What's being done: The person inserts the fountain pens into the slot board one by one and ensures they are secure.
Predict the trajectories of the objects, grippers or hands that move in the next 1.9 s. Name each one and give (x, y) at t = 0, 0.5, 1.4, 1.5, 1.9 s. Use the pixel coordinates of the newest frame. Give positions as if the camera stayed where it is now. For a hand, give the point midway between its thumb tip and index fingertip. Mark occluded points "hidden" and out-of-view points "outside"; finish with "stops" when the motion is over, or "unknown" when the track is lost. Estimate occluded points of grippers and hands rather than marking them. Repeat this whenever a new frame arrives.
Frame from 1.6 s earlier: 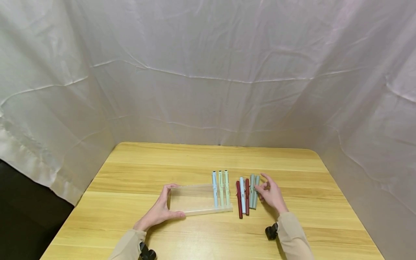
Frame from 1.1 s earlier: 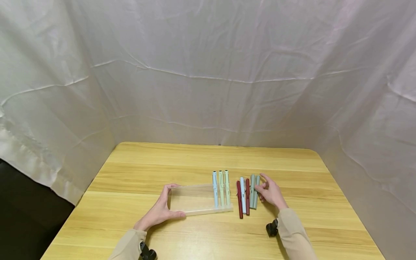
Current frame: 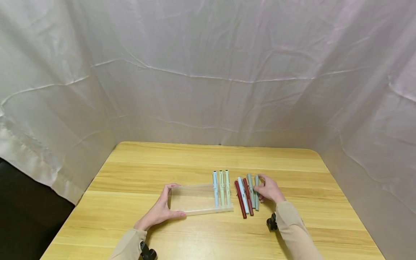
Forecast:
gray-green fountain pen: (257, 193) (257, 194) (257, 192) (256, 192) (249, 189)
right hand: (257, 181) (257, 182) (257, 179) (255, 178) (248, 176)

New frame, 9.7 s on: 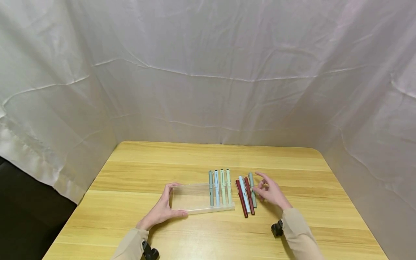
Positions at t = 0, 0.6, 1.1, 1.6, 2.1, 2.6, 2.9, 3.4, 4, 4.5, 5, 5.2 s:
gray-green fountain pen: (252, 190) (252, 190) (253, 190) (255, 191) (255, 191) (256, 191) (256, 192) (256, 192) (254, 191) (249, 191) (242, 191) (238, 191)
right hand: (255, 180) (254, 179) (252, 178) (252, 180) (251, 180) (251, 180) (252, 180) (254, 179) (254, 177) (247, 177) (239, 178) (236, 177)

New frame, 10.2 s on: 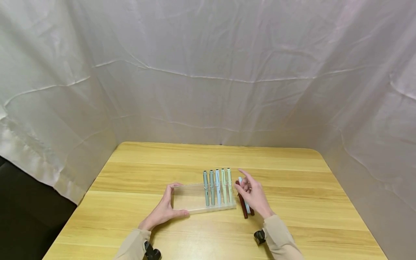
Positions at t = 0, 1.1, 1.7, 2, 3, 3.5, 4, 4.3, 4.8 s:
dark red fountain pen: (252, 211) (252, 211) (252, 211) (252, 211) (252, 211) (250, 197) stops
right hand: (238, 178) (250, 183) stops

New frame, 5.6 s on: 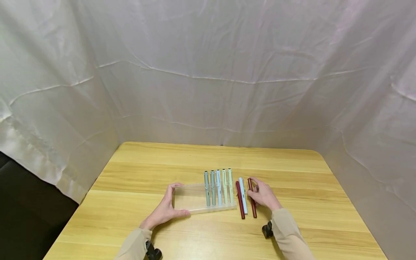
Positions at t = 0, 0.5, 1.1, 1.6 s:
dark red fountain pen: (252, 198) (252, 197) (249, 194) (241, 191)
right hand: (250, 185) (252, 183) (250, 180) (242, 179)

